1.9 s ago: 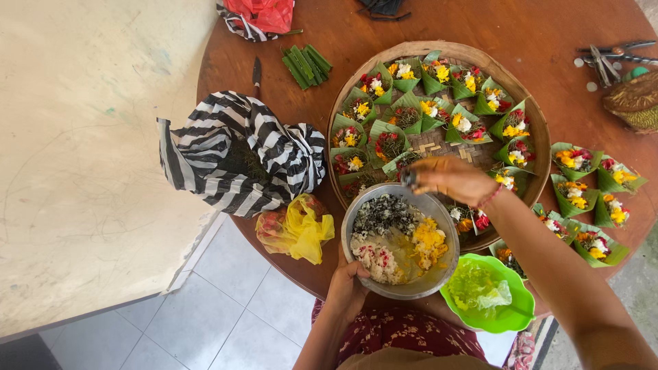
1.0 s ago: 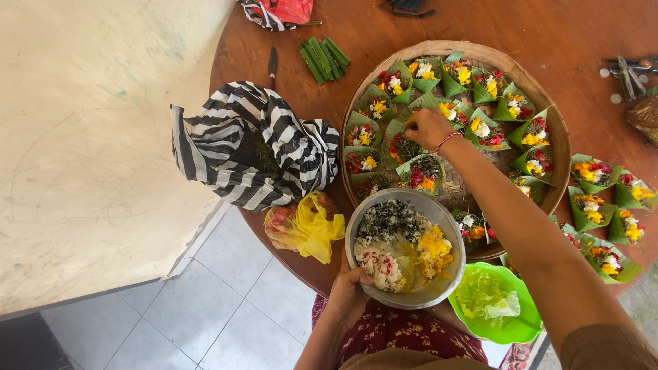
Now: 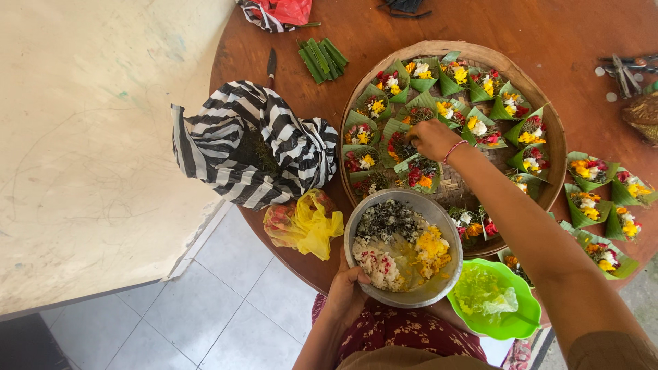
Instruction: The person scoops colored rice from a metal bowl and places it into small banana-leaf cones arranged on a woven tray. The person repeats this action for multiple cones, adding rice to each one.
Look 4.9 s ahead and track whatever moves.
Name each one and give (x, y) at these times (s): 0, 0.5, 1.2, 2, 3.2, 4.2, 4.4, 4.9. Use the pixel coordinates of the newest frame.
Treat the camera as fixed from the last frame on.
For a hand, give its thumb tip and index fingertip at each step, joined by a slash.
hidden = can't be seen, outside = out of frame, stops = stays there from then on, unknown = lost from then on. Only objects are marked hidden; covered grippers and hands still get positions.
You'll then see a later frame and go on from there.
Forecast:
metal bowl of colored rice: (403, 248) (407, 247) (393, 252) (281, 219) (285, 219) (291, 219) (321, 211) (336, 220)
left hand: (366, 280)/(353, 237) (370, 280)/(359, 232) (359, 298)/(338, 239) (266, 283)/(247, 238) (269, 283)/(251, 238) (273, 283)/(255, 236) (294, 273)/(289, 236) (306, 278)/(303, 237)
right hand: (415, 144)/(407, 140) (405, 222)/(404, 204) (422, 212)/(404, 200) (397, 218)/(392, 203) (391, 193)/(380, 180) (446, 204)/(441, 208) (472, 283)/(468, 275) (496, 294)/(488, 284)

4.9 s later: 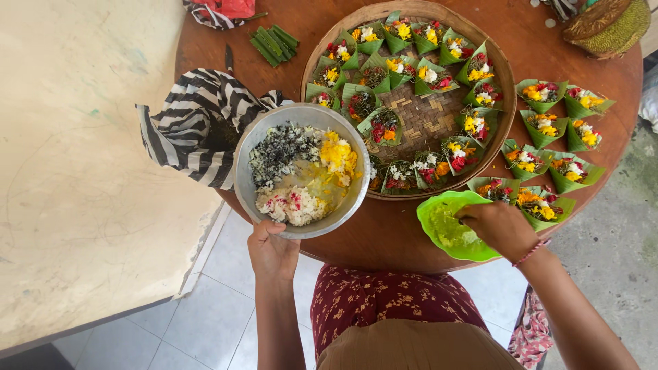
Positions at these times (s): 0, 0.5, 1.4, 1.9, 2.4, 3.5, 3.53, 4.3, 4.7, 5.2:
metal bowl of colored rice: (301, 171) (370, 193) (430, 220) (467, 218) (499, 213) (450, 184) (449, 184) (440, 180) (440, 181) (434, 183)
left hand: (280, 225)/(275, 193) (338, 236)/(326, 194) (392, 250)/(384, 203) (420, 237)/(415, 194) (454, 230)/(448, 185) (416, 208)/(405, 178) (415, 208)/(405, 178) (407, 205)/(398, 177) (405, 207)/(399, 178) (401, 209)/(394, 181)
right hand: (470, 224)/(463, 217) (462, 204)/(463, 193) (424, 204)/(434, 194) (482, 192)/(482, 178) (518, 189)/(509, 169) (556, 129)/(549, 120) (551, 130)/(547, 121) (558, 123)/(551, 119) (519, 163)/(509, 160) (527, 154)/(522, 154)

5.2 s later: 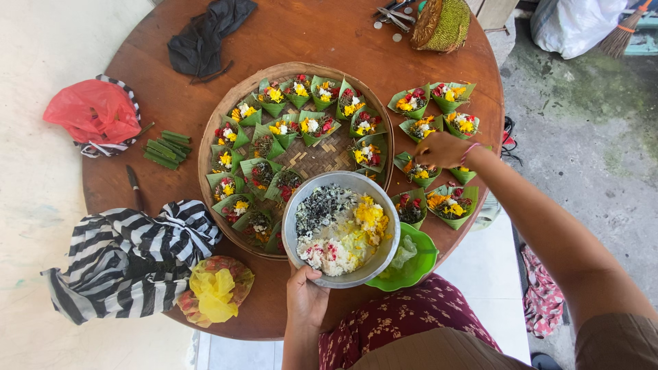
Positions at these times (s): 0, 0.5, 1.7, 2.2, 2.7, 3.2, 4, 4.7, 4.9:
metal bowl of colored rice: (340, 229) (342, 225) (399, 233) (399, 235) (392, 230) (398, 233) (401, 236) (339, 215) (341, 216)
small clump of black rice: hidden hidden hidden hidden hidden hidden (401, 203) (504, 149) (508, 115)
left hand: (315, 271)/(306, 241) (316, 267)/(304, 233) (363, 270)/(351, 225) (365, 269)/(354, 227) (358, 266)/(349, 228) (363, 268)/(351, 226) (363, 271)/(353, 229) (312, 257)/(311, 226) (314, 257)/(314, 227)
right hand: (417, 160)/(416, 160) (454, 204)/(442, 203) (403, 213)/(395, 196) (420, 200)/(413, 190) (466, 158)/(459, 154) (447, 163)/(436, 158) (405, 205)/(399, 199) (526, 141)/(506, 142) (527, 107)/(514, 113)

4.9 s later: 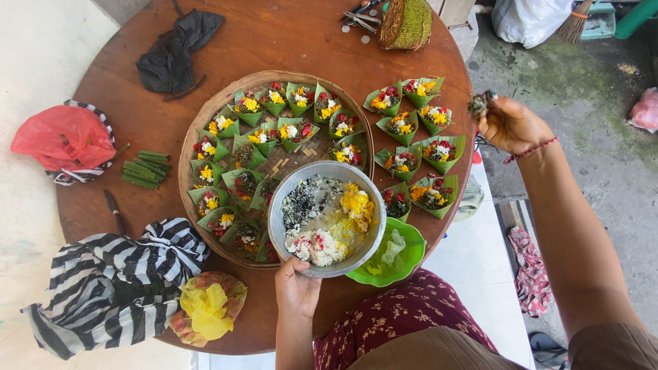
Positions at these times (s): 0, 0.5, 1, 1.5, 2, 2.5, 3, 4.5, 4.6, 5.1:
metal bowl of colored rice: (327, 219) (314, 221) (310, 220) (312, 220) (363, 222) (355, 245) (346, 247) (314, 289) (311, 290) (311, 279)
small clump of black rice: (478, 106) (442, 110) (442, 98) (455, 77) hidden hidden hidden hidden hidden hidden
left hand: (304, 263)/(301, 233) (295, 264)/(288, 234) (292, 263)/(286, 235) (294, 262)/(287, 233) (333, 265)/(327, 232) (324, 285)/(319, 253) (316, 289)/(313, 259) (293, 341)/(279, 300) (288, 345)/(276, 305) (289, 333)/(274, 293)
right hand: (495, 96)/(483, 103) (443, 97)/(440, 100) (448, 89)/(443, 92) (467, 70)/(458, 72) (353, 197)/(342, 190) (343, 224)/(337, 214) (331, 228)/(323, 220) (296, 266)/(288, 256) (295, 273)/(288, 262) (293, 270)/(283, 250)

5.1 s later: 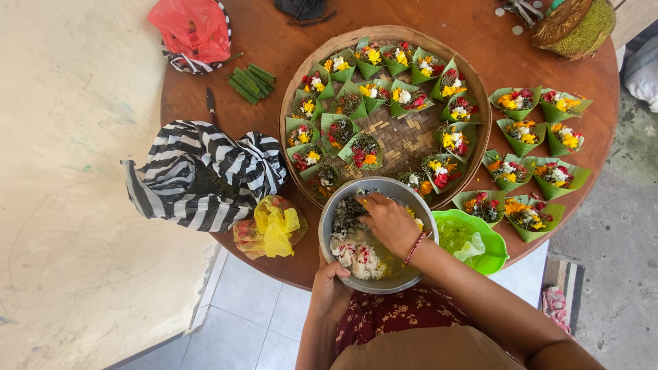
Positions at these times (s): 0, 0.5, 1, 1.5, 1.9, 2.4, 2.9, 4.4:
metal bowl of colored rice: (378, 235) (381, 232) (369, 226) (370, 224) (371, 222) (375, 221) (394, 218) (407, 221)
left hand: (345, 272)/(335, 234) (347, 267)/(337, 229) (338, 261)/(328, 225) (337, 258)/(330, 226) (338, 256)/(331, 223) (342, 253)/(333, 218) (361, 249)/(353, 212) (369, 250)/(361, 212)
right hand: (363, 220)/(360, 198) (392, 204)/(379, 195) (454, 161)/(451, 151) (449, 160)/(448, 153) (467, 131)/(463, 120) (458, 121)/(455, 121) (382, 211)/(382, 181) (414, 208)/(403, 195)

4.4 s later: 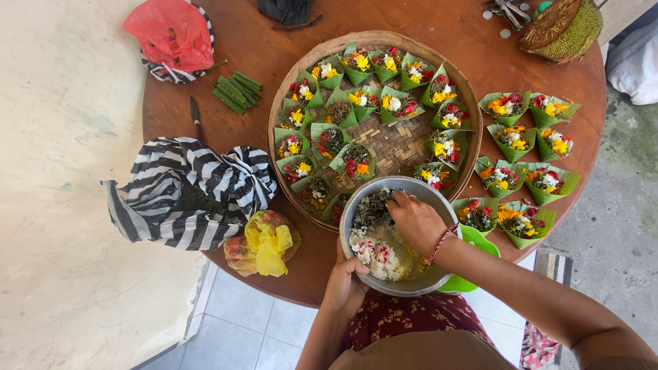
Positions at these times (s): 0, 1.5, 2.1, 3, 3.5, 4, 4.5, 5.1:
metal bowl of colored rice: (400, 236) (356, 218) (356, 212) (357, 201) (364, 195) (375, 197) (373, 185) (363, 188)
left hand: (363, 268)/(353, 227) (325, 252)/(320, 223) (327, 248)/(318, 217) (325, 236)/(317, 205) (332, 230)/(322, 196) (343, 231)/(333, 195) (340, 217)/(332, 186) (332, 220)/(325, 192)
right hand: (407, 221)/(395, 208) (442, 94)/(442, 92) (440, 91)/(434, 86) (416, 78)/(405, 78) (396, 68)/(389, 69) (361, 187)/(357, 171) (376, 142)/(365, 147) (394, 63)/(392, 60)

